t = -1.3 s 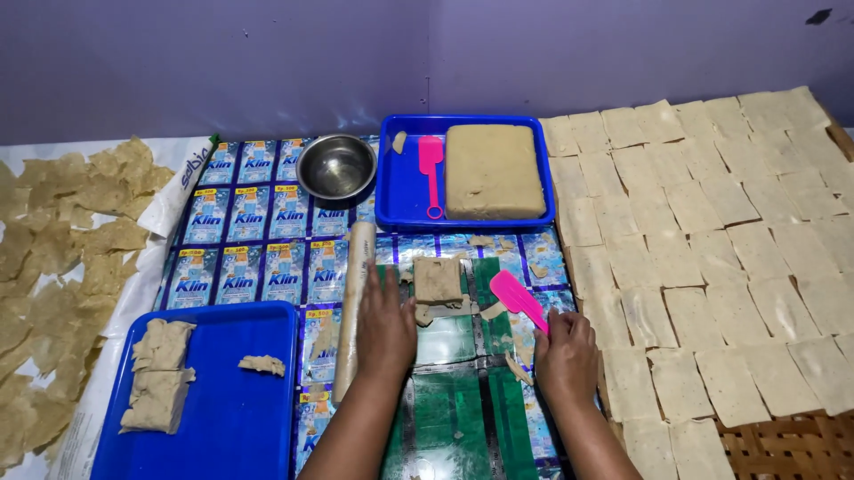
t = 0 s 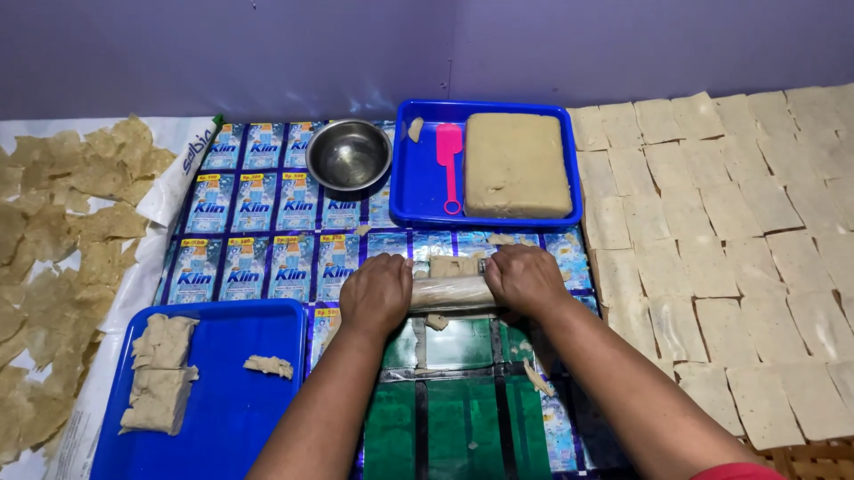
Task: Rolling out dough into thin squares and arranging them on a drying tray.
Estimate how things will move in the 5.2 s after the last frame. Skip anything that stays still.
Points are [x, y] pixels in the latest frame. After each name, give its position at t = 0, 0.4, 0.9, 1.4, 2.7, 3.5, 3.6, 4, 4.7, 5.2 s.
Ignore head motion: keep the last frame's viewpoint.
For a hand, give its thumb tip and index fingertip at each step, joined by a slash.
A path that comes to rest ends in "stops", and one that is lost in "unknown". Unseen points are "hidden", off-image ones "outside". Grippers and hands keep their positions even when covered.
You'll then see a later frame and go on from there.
wooden rolling pin: [450, 292] [448, 296] [448, 300] [454, 303] [450, 364] [452, 309] [452, 309] [448, 329] [449, 347] [448, 309]
left hand: [410, 262]/[398, 276] [405, 261]/[397, 278] [404, 267]/[397, 284] [407, 254]/[398, 257] [411, 370]/[397, 339] [406, 237]/[388, 212] [405, 244]/[388, 216] [406, 307]/[404, 286] [409, 327]/[403, 304] [402, 264]/[390, 236]
right hand: [485, 259]/[502, 269] [485, 267]/[499, 279] [485, 270]/[499, 284] [487, 242]/[499, 225] [482, 367]/[501, 322] [483, 236]/[496, 207] [481, 246]/[495, 214] [481, 301]/[493, 268] [490, 323]/[495, 289] [482, 259]/[486, 228]

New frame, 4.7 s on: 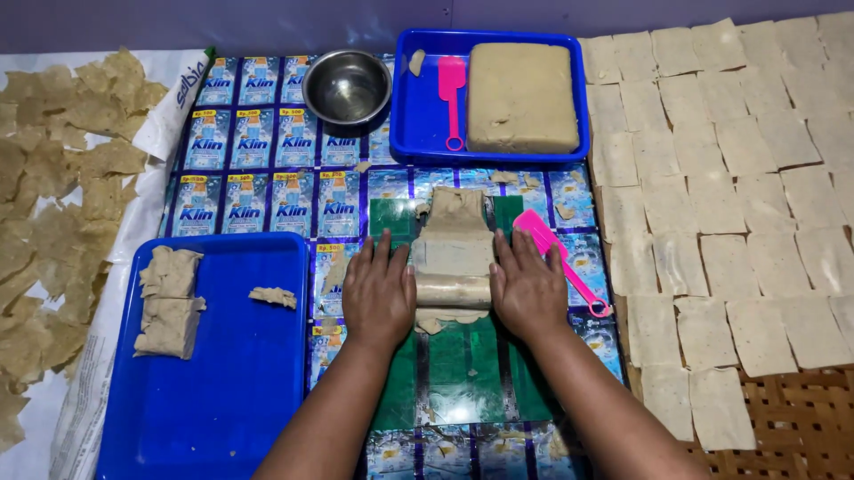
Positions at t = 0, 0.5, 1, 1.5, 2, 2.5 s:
wooden rolling pin: [452, 291] [451, 251] [448, 275] [452, 238] [447, 283] [463, 305]
pink plastic spatula: [559, 260] [559, 260] [559, 260] [559, 260] [559, 260] [545, 240]
left hand: [411, 269]/[405, 247] [404, 206]/[391, 177] [406, 256]/[398, 225] [403, 184]/[382, 151] [410, 285]/[400, 250] [408, 324]/[410, 292]
right hand: [493, 265]/[499, 231] [487, 200]/[490, 169] [484, 252]/[494, 218] [480, 176]/[492, 140] [483, 287]/[496, 245] [550, 259]/[546, 230]

